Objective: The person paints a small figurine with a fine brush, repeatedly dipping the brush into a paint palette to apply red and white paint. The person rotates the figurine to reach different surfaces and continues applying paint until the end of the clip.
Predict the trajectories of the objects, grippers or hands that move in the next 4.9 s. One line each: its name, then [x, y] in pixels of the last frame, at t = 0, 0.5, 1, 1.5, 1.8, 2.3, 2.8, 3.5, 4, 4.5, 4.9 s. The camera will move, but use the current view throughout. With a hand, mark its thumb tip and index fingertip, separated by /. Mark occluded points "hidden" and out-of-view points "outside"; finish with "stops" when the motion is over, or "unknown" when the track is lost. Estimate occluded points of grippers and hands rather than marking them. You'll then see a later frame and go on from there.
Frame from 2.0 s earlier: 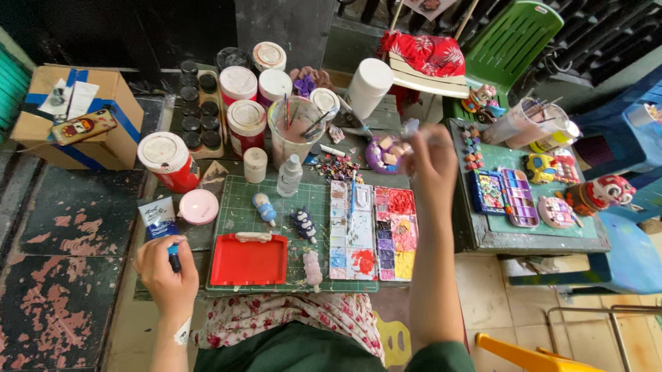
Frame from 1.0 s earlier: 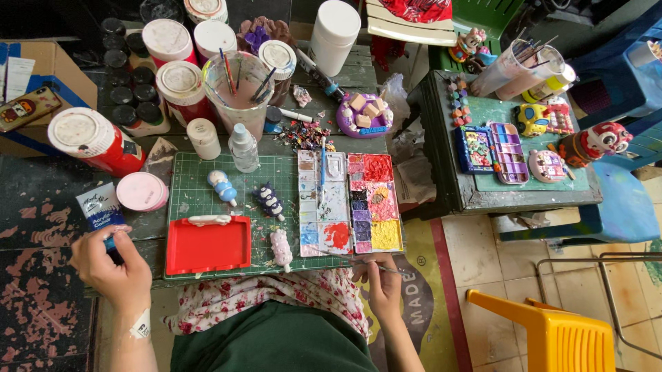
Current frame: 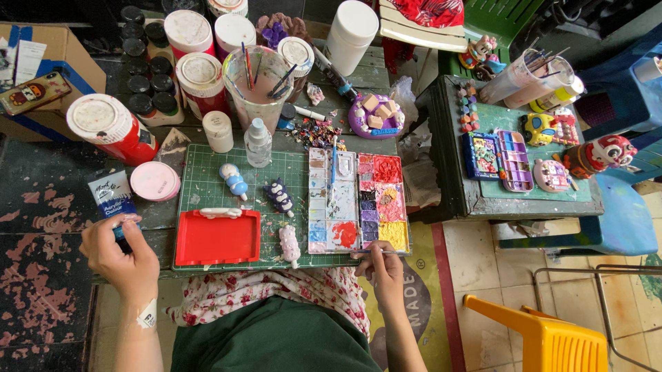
gray-handled fine paintbrush: [364, 252] [366, 251] [372, 249] [370, 230] [367, 228] [361, 231] [358, 236] [357, 240] [359, 239] [372, 220] [338, 102]
left hand: [126, 212]/[132, 217] [125, 212]/[132, 217] [124, 217]/[129, 219] [127, 217]/[131, 217] [130, 215]/[133, 216] [127, 220]/[131, 219] [126, 220]/[131, 219] [128, 218]/[131, 220] [129, 218]/[134, 219] [133, 212]/[133, 210] [130, 207]/[127, 203]
right hand: [377, 247]/[369, 248] [375, 248]/[368, 249] [387, 243]/[378, 245] [381, 227]/[374, 228] [374, 225]/[369, 223] [365, 231]/[363, 229] [362, 239]/[360, 235] [359, 244]/[357, 240] [361, 240]/[360, 235] [376, 223]/[377, 220] [334, 97]/[341, 90]

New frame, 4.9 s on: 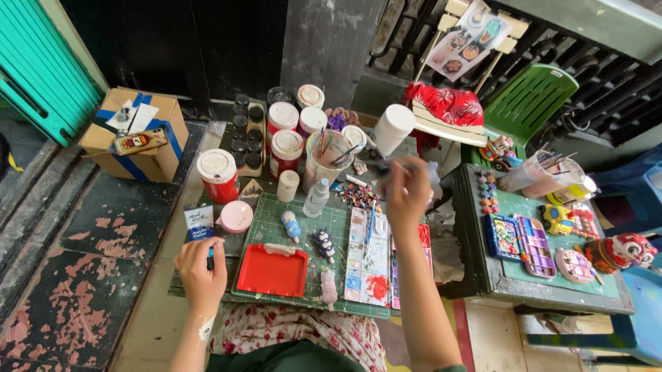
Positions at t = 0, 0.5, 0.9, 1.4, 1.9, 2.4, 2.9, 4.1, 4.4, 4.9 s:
gray-handled fine paintbrush: [397, 170] [351, 152] [350, 152] [350, 155] [340, 159] [344, 158] hidden hidden hidden hidden
left hand: [225, 229]/[223, 225] [228, 227]/[222, 223] [235, 229]/[225, 223] [234, 228]/[224, 223] [241, 235]/[221, 227] [222, 231]/[223, 222] [305, 331]/[315, 328] [287, 339]/[305, 327] [294, 210]/[288, 187] [295, 231]/[291, 225]
right hand: [395, 166]/[400, 162] [350, 150]/[355, 147] [353, 151]/[358, 147] [350, 150]/[355, 149] [343, 159]/[348, 152] [362, 160]/[363, 155] [378, 170]/[380, 167] [352, 205]/[353, 204] [346, 224]/[351, 223] [423, 274]/[426, 270]

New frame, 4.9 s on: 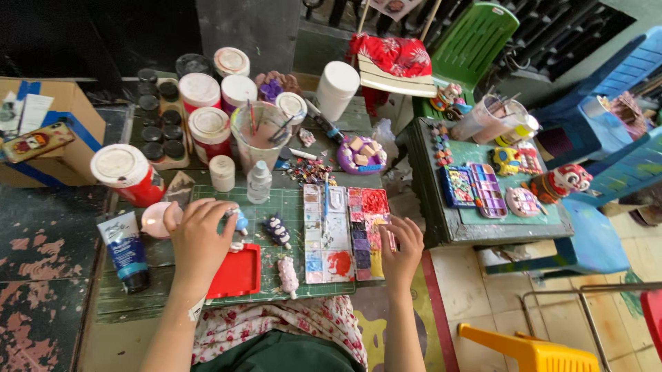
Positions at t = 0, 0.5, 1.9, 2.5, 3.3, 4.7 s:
red-handled fine paintbrush: [252, 118] [252, 118] [252, 118] [253, 108] [320, 147] [419, 236]
left hand: [240, 210]/[234, 204] [232, 219]/[222, 223] [155, 229]/[92, 212] [141, 247]/[101, 234] [145, 251]/[132, 239] [157, 280]/[164, 246]
right hand: [381, 230]/[384, 226] [395, 237]/[396, 236] [276, 126]/[280, 121] [254, 86]/[262, 84] [318, 150]/[324, 146] [425, 235]/[422, 233]

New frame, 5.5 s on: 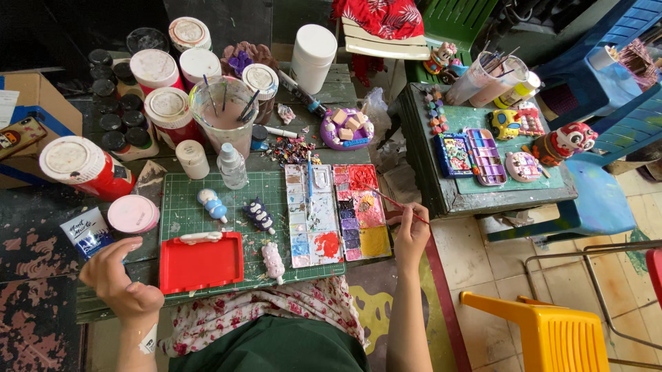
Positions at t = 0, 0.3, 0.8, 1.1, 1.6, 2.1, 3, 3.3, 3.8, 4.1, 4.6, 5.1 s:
red-handled fine paintbrush: [398, 205] [398, 203] [399, 205] [403, 209] [356, 241] [347, 241] [346, 244] [346, 244] [344, 242] [347, 239] [348, 235] [351, 229]
right hand: [408, 206]/[405, 205] [410, 204]/[407, 205] [412, 203]/[406, 203] [416, 210]/[409, 209] [376, 243]/[370, 242] [363, 246]/[360, 242] [359, 249]/[357, 245] [360, 246]/[357, 244] [359, 242]/[355, 241] [360, 240]/[357, 238] [357, 231]/[355, 231] [362, 227]/[359, 228]

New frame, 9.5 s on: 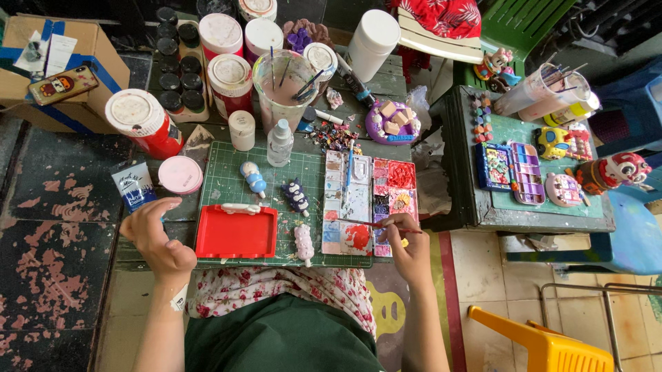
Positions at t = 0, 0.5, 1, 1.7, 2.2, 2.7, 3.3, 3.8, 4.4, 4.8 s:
red-handled fine paintbrush: [380, 225] [382, 225] [383, 227] [380, 235] [375, 238] [436, 243] [435, 198] [452, 200] [422, 231] [447, 216]
left hand: [169, 238]/[178, 200] [168, 237]/[176, 200] [172, 238]/[177, 200] [170, 237]/[178, 200] [169, 237]/[177, 201] [204, 271]/[200, 242] [309, 274]/[286, 288] [291, 268]/[278, 265] [286, 261]/[277, 256] [282, 256]/[274, 251]
right hand: [393, 224]/[388, 223] [396, 226]/[388, 233] [395, 228]/[389, 230] [391, 242]/[387, 238] [387, 247]/[379, 243] [437, 236]/[429, 228] [433, 193]/[434, 194] [450, 194]/[448, 195] [433, 229]/[423, 225] [435, 201]/[434, 203]

